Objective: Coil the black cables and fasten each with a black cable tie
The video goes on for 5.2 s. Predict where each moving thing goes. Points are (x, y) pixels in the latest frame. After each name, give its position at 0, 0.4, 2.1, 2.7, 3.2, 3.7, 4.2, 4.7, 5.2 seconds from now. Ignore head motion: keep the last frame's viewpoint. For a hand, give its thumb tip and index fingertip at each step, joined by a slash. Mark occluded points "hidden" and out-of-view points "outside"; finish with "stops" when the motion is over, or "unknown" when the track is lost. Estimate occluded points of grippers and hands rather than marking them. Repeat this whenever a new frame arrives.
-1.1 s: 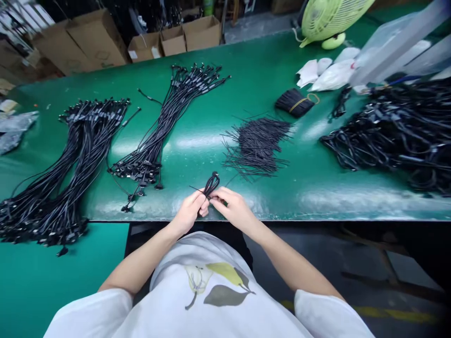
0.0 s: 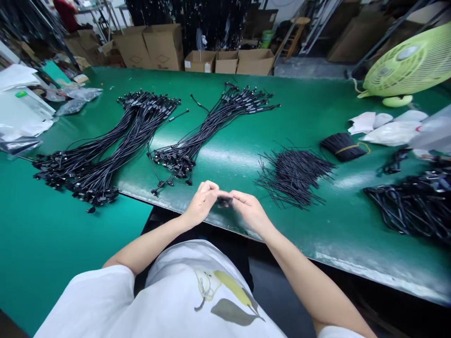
black cable: (223, 201) (216, 208) hidden hidden hidden hidden hidden hidden hidden
black cable: hidden hidden (145, 152) (126, 143) (93, 153) (103, 124) (166, 160) (154, 153) (198, 182)
left hand: (220, 194)/(228, 203) (220, 192)/(224, 212) (143, 166)/(146, 163) (105, 153)/(115, 155) (58, 177)/(67, 179) (66, 163)/(78, 168) (132, 170)/(139, 175) (118, 170)/(125, 164) (186, 190)/(189, 200)
right hand: (227, 195)/(228, 206) (220, 209)/(223, 219) (292, 174)/(279, 169) (135, 139)/(140, 140) (107, 115)/(113, 120) (179, 125)/(183, 124) (226, 159)/(226, 159) (247, 169)/(248, 175) (200, 183)/(202, 174)

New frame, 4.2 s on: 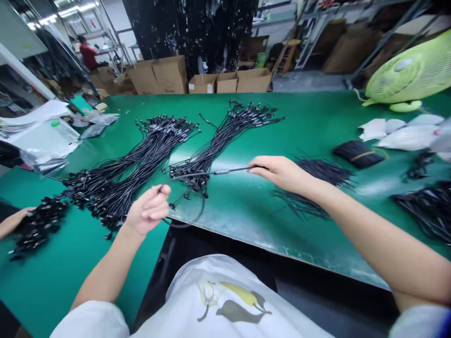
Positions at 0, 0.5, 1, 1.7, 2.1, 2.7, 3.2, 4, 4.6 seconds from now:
black cable: (190, 176) (178, 169) (223, 196) (242, 219) (248, 219) (256, 242) (271, 220) (270, 206) (244, 233)
left hand: (161, 186)/(168, 190) (149, 186)/(155, 180) (212, 204)/(214, 213) (236, 227)/(228, 242) (240, 218)/(246, 235) (258, 233)/(252, 247) (269, 223)/(263, 233) (269, 211)/(269, 211) (258, 224)/(250, 233)
right hand: (246, 173)/(245, 173) (266, 182)/(268, 188) (225, 196)/(225, 188) (252, 195)/(239, 199) (266, 178)/(242, 191) (262, 240)/(263, 243) (329, 186)/(319, 183) (274, 214)/(270, 217) (253, 232)/(253, 230)

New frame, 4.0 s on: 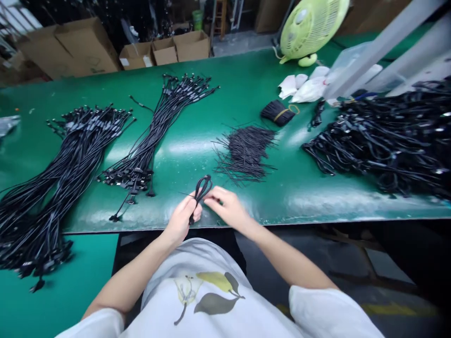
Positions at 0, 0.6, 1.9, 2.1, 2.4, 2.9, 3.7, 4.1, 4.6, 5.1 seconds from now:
black cable: (201, 192) (181, 227) (181, 191) (183, 196) (201, 195) (214, 189) (224, 210) (221, 228) (207, 214) (203, 203)
black cable tie: (197, 198) hidden (181, 200) (181, 202) hidden hidden hidden hidden hidden hidden
left hand: (196, 199)/(203, 194) (188, 216)/(188, 224) (179, 208)/(180, 200) (184, 210)/(189, 196) (198, 207)/(199, 194) (214, 205)/(214, 200) (218, 209)/(224, 191) (218, 218)/(226, 202) (212, 196)/(218, 196) (202, 180)/(217, 186)
right hand: (208, 197)/(206, 200) (188, 223)/(190, 220) (183, 199)/(186, 206) (181, 203)/(188, 213) (200, 197)/(199, 186) (214, 193)/(209, 183) (230, 197)/(213, 213) (216, 202)/(203, 229) (201, 219)/(203, 221) (197, 211)/(201, 203)

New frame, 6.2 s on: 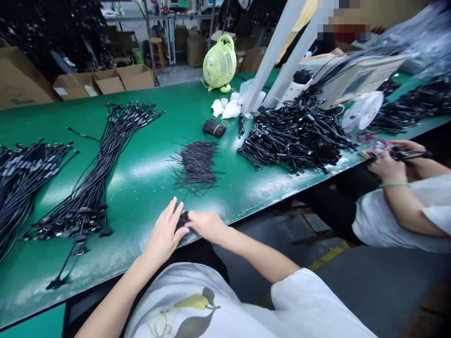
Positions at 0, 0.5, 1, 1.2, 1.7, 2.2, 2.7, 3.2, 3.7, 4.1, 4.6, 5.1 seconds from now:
black cable: hidden hidden hidden (59, 204) outside (90, 215) (36, 231) (105, 243) (115, 233) (115, 246) (133, 246) (159, 264)
left hand: (185, 227)/(183, 205) (61, 227)/(70, 215) (38, 209)/(43, 210) (43, 217)/(42, 220) outside (75, 258)/(97, 239) outside (93, 261)/(109, 266) (93, 247)/(116, 256) (119, 259)/(139, 252) (128, 257)/(145, 266) (159, 255)/(158, 272)

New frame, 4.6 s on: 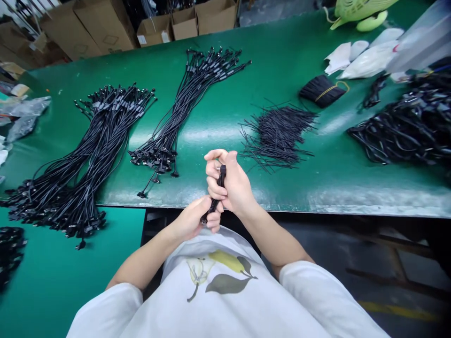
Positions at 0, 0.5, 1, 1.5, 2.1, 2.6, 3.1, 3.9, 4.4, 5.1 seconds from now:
black cable: (218, 190) (221, 216) (231, 212) (240, 192) (235, 177) (223, 193) (201, 172) (213, 191) (215, 182) (429, 124)
black cable tie: hidden hidden hidden (305, 149) (226, 182) (215, 180) (203, 178) (210, 180) (215, 182) hidden
left hand: (210, 198)/(217, 211) (225, 209)/(218, 221) (237, 208)/(229, 220) (235, 196)/(231, 207) (233, 185)/(236, 183) (223, 203)/(218, 206) (195, 171)/(212, 171) (214, 185)/(219, 180) (222, 178)/(219, 173) (226, 187)/(225, 185)
right hand: (235, 150)/(208, 160) (224, 212)/(227, 213) (233, 210)/(236, 214) (317, 145)/(311, 148) (237, 193)/(231, 193) (220, 206)/(221, 204) (206, 178)/(210, 187) (223, 185)/(221, 190) (228, 188)/(228, 185) (432, 146)/(437, 130)

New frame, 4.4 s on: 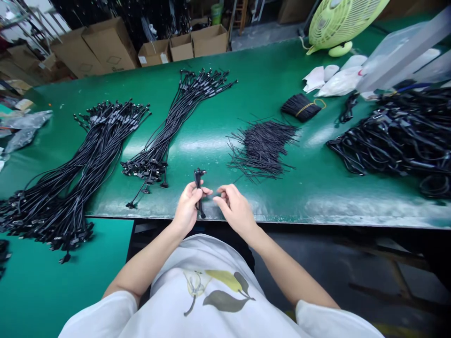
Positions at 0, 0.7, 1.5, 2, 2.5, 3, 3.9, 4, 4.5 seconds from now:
black cable: (199, 192) (393, 139) hidden hidden hidden hidden hidden hidden hidden
left hand: (206, 188)/(204, 183) (210, 197)/(212, 194) unknown
right hand: (211, 198)/(213, 195) (397, 160)/(401, 144) (251, 174)/(245, 163) (205, 185)/(200, 181) (177, 165)/(174, 163) (165, 138)/(167, 141) (180, 151)/(180, 155) (176, 151)/(176, 153) (172, 164)/(172, 166)

